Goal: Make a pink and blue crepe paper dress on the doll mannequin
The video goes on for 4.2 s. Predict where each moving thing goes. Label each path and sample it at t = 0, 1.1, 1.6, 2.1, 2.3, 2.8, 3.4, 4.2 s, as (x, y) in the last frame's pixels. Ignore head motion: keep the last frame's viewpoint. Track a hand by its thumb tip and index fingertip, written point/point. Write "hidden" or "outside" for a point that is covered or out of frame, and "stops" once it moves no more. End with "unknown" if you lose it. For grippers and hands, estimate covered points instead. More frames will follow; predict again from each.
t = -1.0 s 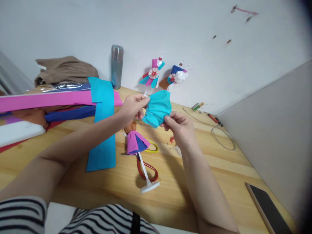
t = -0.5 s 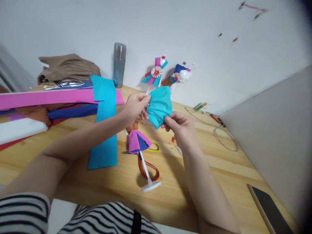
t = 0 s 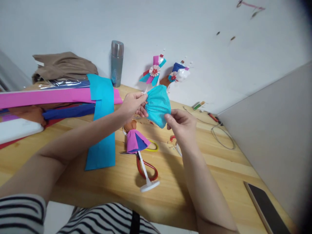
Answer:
gathered turquoise crepe paper piece: (158, 105) (160, 107) (158, 106) (149, 115) (157, 106) (162, 110) (158, 107) (158, 114)
left hand: (148, 94)/(146, 102) (151, 94)/(148, 102) (147, 89)/(149, 108) (146, 92)/(145, 106) (148, 88)/(148, 105) (156, 98)/(149, 114) (150, 95)/(145, 108) (156, 104)/(148, 117)
right hand: (164, 114)/(165, 117) (176, 109)/(177, 108) (159, 116)/(154, 122) (156, 120)/(154, 123) (161, 124)/(159, 112) (165, 116)/(165, 127) (178, 114)/(171, 126) (155, 119)/(155, 117)

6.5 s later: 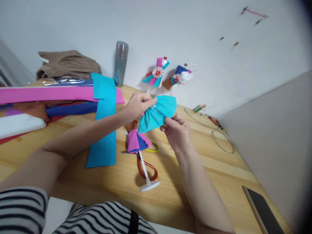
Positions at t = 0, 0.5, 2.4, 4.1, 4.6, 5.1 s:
gathered turquoise crepe paper piece: (158, 113) (158, 113) (164, 114) (154, 161) (157, 169) (159, 162)
left hand: (156, 99)/(146, 110) (156, 98)/(145, 110) (165, 94)/(146, 108) (144, 137)/(152, 131) (154, 154)/(162, 144) (153, 152)/(163, 139)
right hand: (164, 118)/(166, 118) (165, 117)/(167, 118) (145, 141)/(155, 144) (156, 134)/(150, 126) stops

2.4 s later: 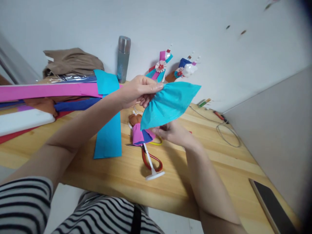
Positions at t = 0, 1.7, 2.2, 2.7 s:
gathered turquoise crepe paper piece: (169, 104) (160, 148) (163, 156) (165, 150)
left hand: (170, 84)/(151, 98) (151, 123)/(157, 121) (160, 141)/(167, 133) (159, 140)/(168, 129)
right hand: (150, 133)/(159, 135) (161, 122)/(156, 116) stops

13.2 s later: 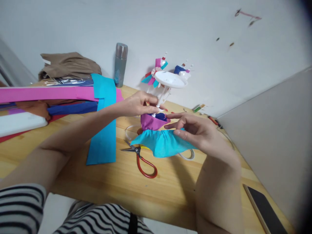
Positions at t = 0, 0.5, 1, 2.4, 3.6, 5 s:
gathered turquoise crepe paper piece: (162, 142) (161, 141) (160, 142) (159, 144) (159, 144) (149, 152)
doll mannequin with pink and dark blue skirt: hidden (153, 120) (155, 117) (156, 117) (157, 117) (146, 130)
right hand: (172, 130)/(179, 134) (170, 134)/(177, 137) (169, 133)/(174, 136) (168, 134)/(167, 135) (167, 135)/(172, 138) (159, 140)/(163, 143)

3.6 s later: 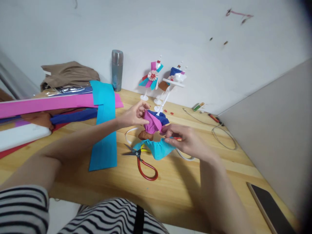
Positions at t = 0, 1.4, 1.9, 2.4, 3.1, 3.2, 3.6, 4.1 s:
gathered turquoise crepe paper piece: (157, 148) (148, 155) (147, 155) (144, 163) stops
doll mannequin with pink and dark blue skirt: (155, 122) (145, 134) (145, 135) (144, 135) stops
left hand: (150, 124)/(148, 111) (142, 126)/(140, 130) (140, 130)/(138, 131) (136, 131)/(137, 132) (133, 132)/(133, 135) (133, 133)/(133, 135) (133, 133)/(130, 137) (135, 134)/(136, 134)
right hand: (165, 139)/(169, 142) (158, 144)/(162, 146) (155, 143)/(161, 146) (152, 150)/(156, 153) (151, 148)/(157, 152) stops

